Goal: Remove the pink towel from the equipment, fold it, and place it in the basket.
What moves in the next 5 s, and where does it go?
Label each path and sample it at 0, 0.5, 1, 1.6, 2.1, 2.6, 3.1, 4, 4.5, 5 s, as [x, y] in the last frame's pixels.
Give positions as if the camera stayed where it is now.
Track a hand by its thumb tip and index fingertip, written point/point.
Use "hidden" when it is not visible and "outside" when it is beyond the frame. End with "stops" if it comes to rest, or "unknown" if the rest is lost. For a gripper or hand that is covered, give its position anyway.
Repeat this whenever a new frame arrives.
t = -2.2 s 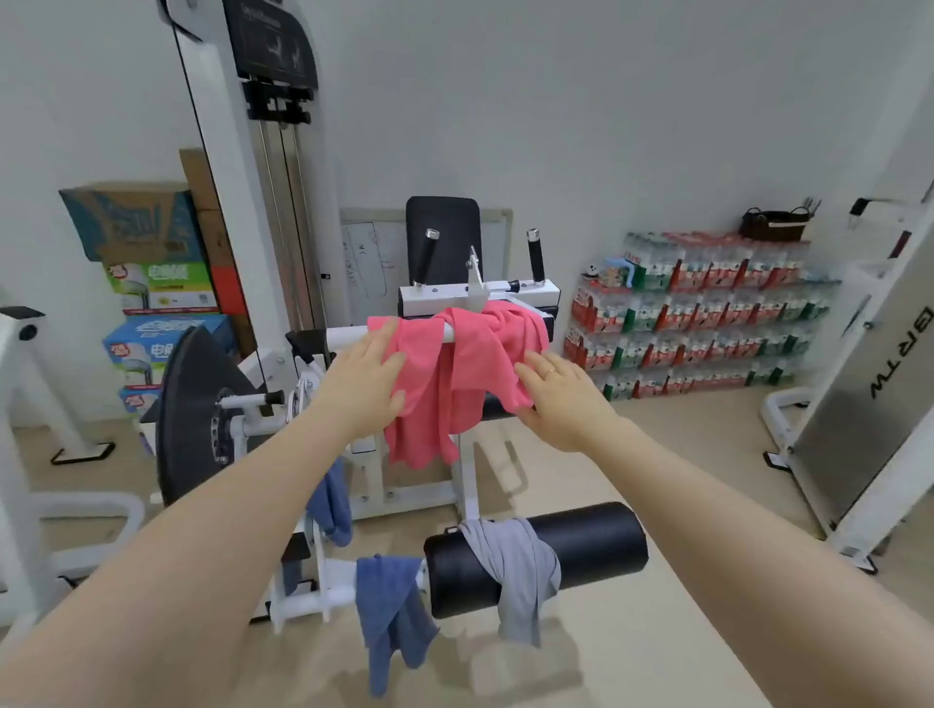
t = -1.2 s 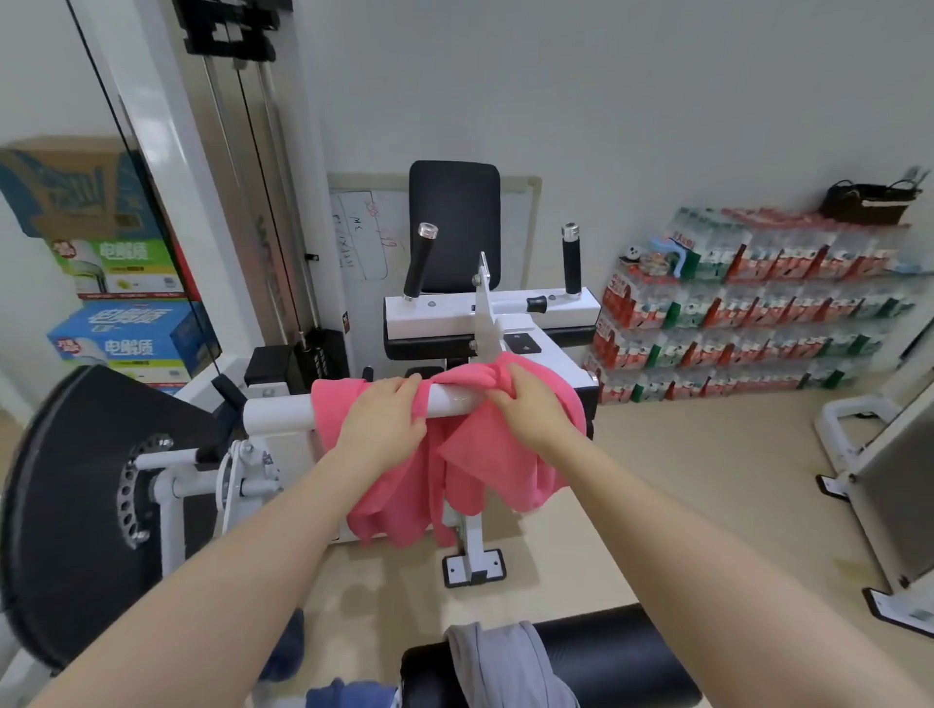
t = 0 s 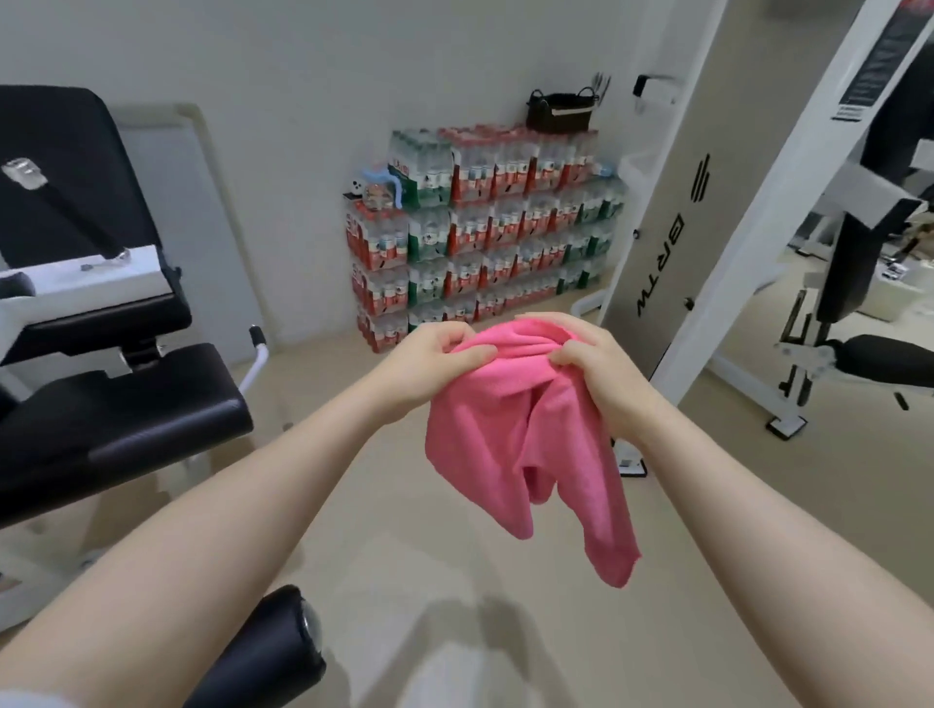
pink towel: [528, 423] [528, 289] [526, 192] [490, 151] [458, 126] [449, 150] [467, 144] [464, 135] [458, 131] [465, 134]
left hand: [499, 351]/[483, 364] [529, 226]/[520, 231] [500, 158]/[498, 172] [461, 111]/[460, 115] [426, 84]/[425, 81] [472, 120]/[467, 131] [483, 124]/[470, 125] [420, 141]/[415, 140] [410, 141]/[406, 151] [417, 137]/[413, 138]
right hand: [550, 359]/[512, 323] [561, 207]/[551, 205] [566, 133]/[557, 137] [528, 112]/[520, 111] [482, 88]/[480, 86] [477, 135]/[478, 134] [500, 100]/[501, 103] [417, 127]/[405, 129] [414, 121]/[401, 111] [451, 124]/[443, 121]

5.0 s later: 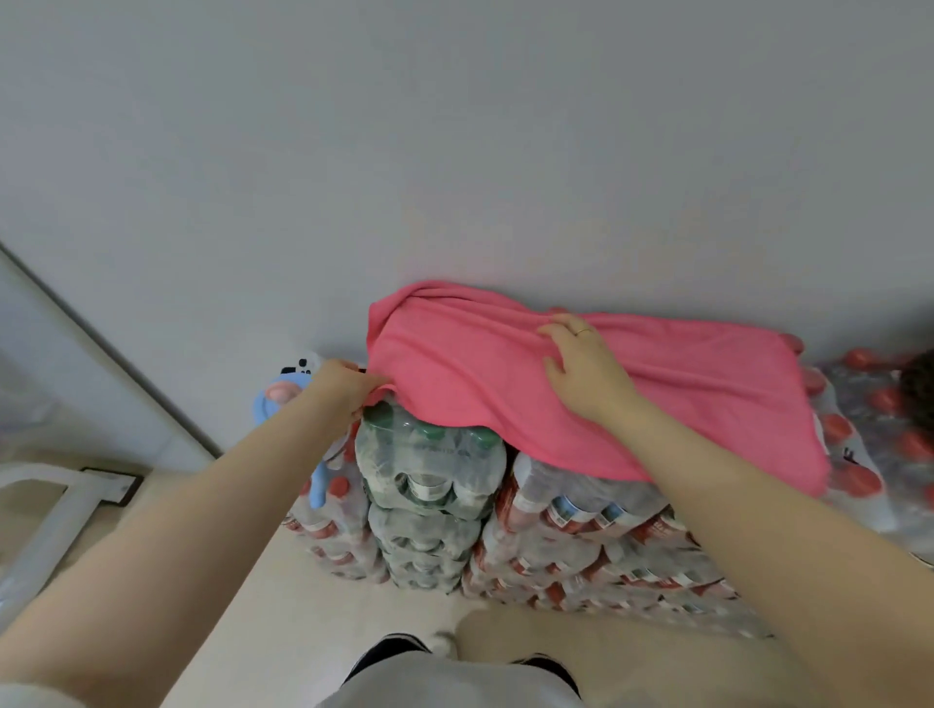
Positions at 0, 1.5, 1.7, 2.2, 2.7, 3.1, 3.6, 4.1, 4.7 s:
pink towel: [598, 387] [682, 419] [677, 414] [684, 413] [687, 412] [736, 452] [655, 525] outside [653, 578]
left hand: [396, 381]/[378, 384] [756, 446]/[768, 458] [732, 442]/[746, 453] [730, 430]/[747, 437] [734, 432]/[759, 440] [778, 378]/[792, 396] [551, 374]/[562, 408] [436, 562]/[452, 605] [519, 451]/[543, 458]
right hand: [551, 358]/[539, 329] [752, 444]/[743, 425] [754, 442]/[735, 425] [745, 449]/[734, 430] [739, 422]/[756, 426] [740, 461]/[779, 442] [836, 567]/[806, 551] outside/[882, 668] [849, 531]/[840, 521]

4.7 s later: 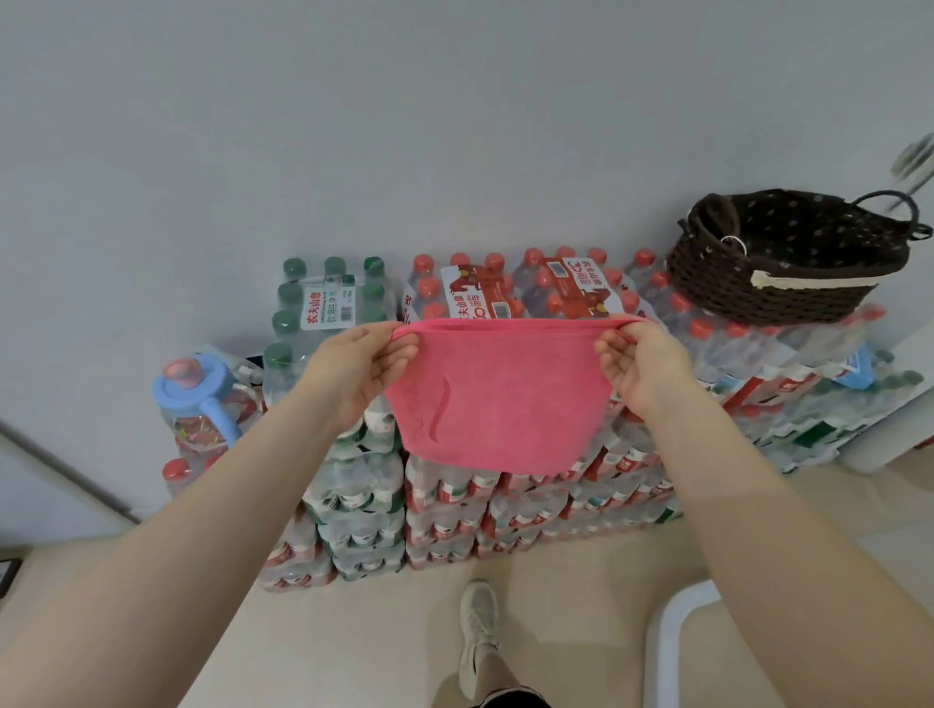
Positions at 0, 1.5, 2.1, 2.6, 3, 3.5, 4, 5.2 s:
pink towel: [504, 394] [513, 323] [517, 319] [523, 327] [531, 303] [521, 283] [513, 292] [511, 294]
left hand: [390, 327]/[407, 325] [430, 257]/[414, 229] [446, 366]/[428, 369] [420, 370]/[408, 367] [445, 361]/[447, 328] [438, 245]/[447, 243] [421, 248]/[422, 256] [505, 279]/[467, 259]
right hand: [615, 331]/[604, 322] [553, 250]/[562, 235] [593, 383]/[594, 371] [630, 377]/[633, 372] [637, 348]/[637, 318] [601, 251]/[600, 253] [591, 250]/[589, 257] [577, 274]/[589, 260]

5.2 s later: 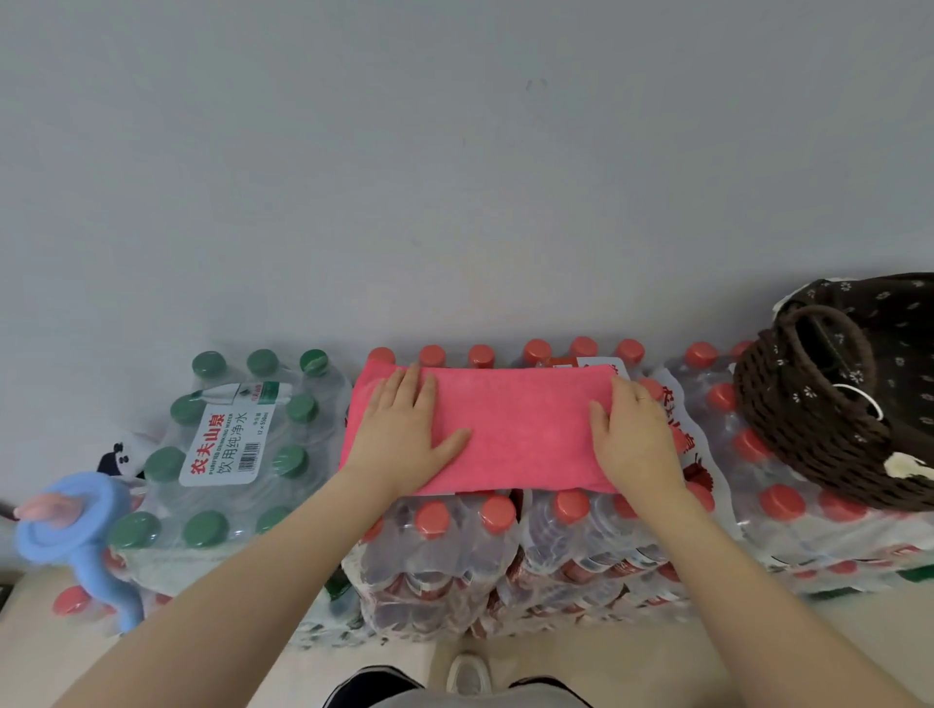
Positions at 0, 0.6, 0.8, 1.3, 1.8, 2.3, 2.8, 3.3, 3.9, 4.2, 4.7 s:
pink towel: [489, 428] [480, 423] [467, 428] [431, 427] [382, 418] [444, 427] [439, 426] [438, 428] [602, 341] [900, 314] outside
left hand: [471, 429]/[434, 365] [585, 483]/[572, 377] [530, 459]/[518, 365] [388, 401]/[366, 404] [346, 376]/[336, 371] [452, 404]/[453, 388] [425, 478]/[459, 382] [418, 431]/[459, 380] [561, 330]/[554, 291] [879, 243]/[871, 221] outside
right hand: [590, 401]/[613, 371] [584, 396]/[568, 385] [527, 396]/[527, 394] [439, 402]/[450, 410] [374, 425]/[416, 370] [461, 382]/[445, 391] [452, 447]/[489, 363] [417, 505]/[454, 443] [689, 330]/[642, 350] outside outside

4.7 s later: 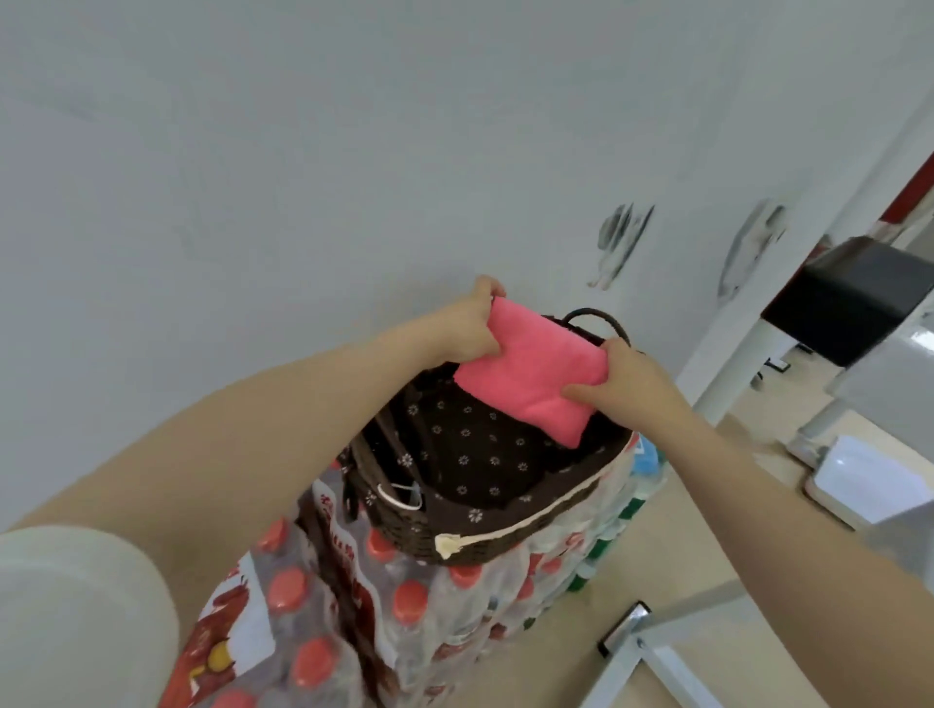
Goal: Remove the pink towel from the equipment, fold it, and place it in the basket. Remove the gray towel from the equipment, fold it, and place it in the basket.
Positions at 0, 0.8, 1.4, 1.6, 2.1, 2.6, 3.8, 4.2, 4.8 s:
left hand: [491, 348]/[499, 298] [472, 396]/[477, 399] [367, 348]/[381, 336] [121, 506]/[144, 482] unknown
right hand: [565, 386]/[595, 364] [524, 410]/[502, 388] [391, 372]/[388, 371] [130, 510]/[145, 499] unknown

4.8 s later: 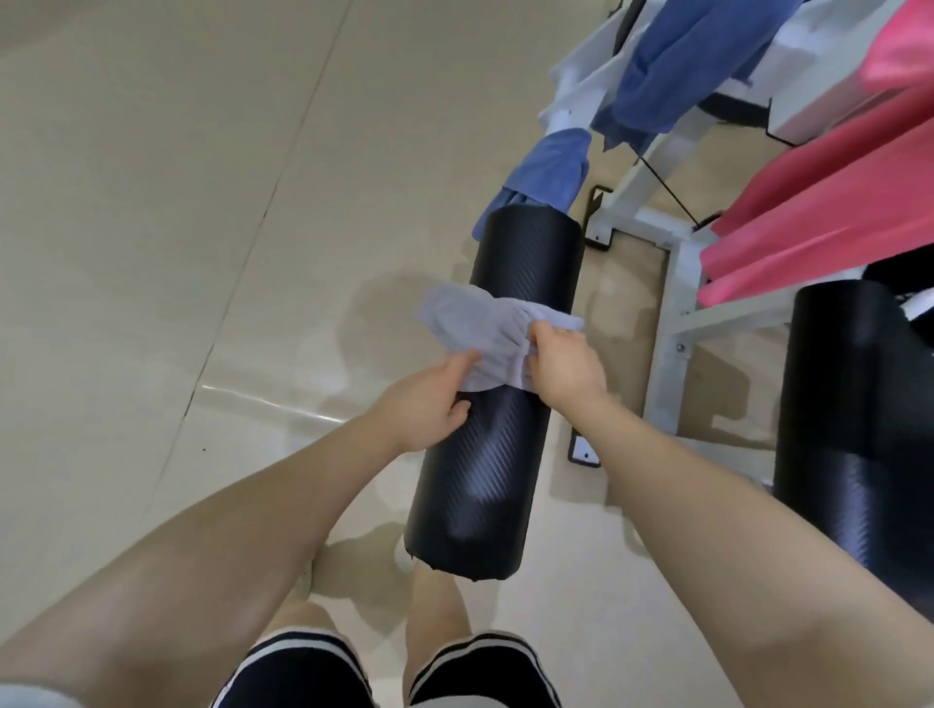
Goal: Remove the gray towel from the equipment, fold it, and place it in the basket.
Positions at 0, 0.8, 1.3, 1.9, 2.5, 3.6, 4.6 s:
gray towel: [493, 336] outside outside outside outside outside outside
left hand: [466, 398]/[479, 349] outside unknown
right hand: [547, 348]/[541, 336] outside unknown

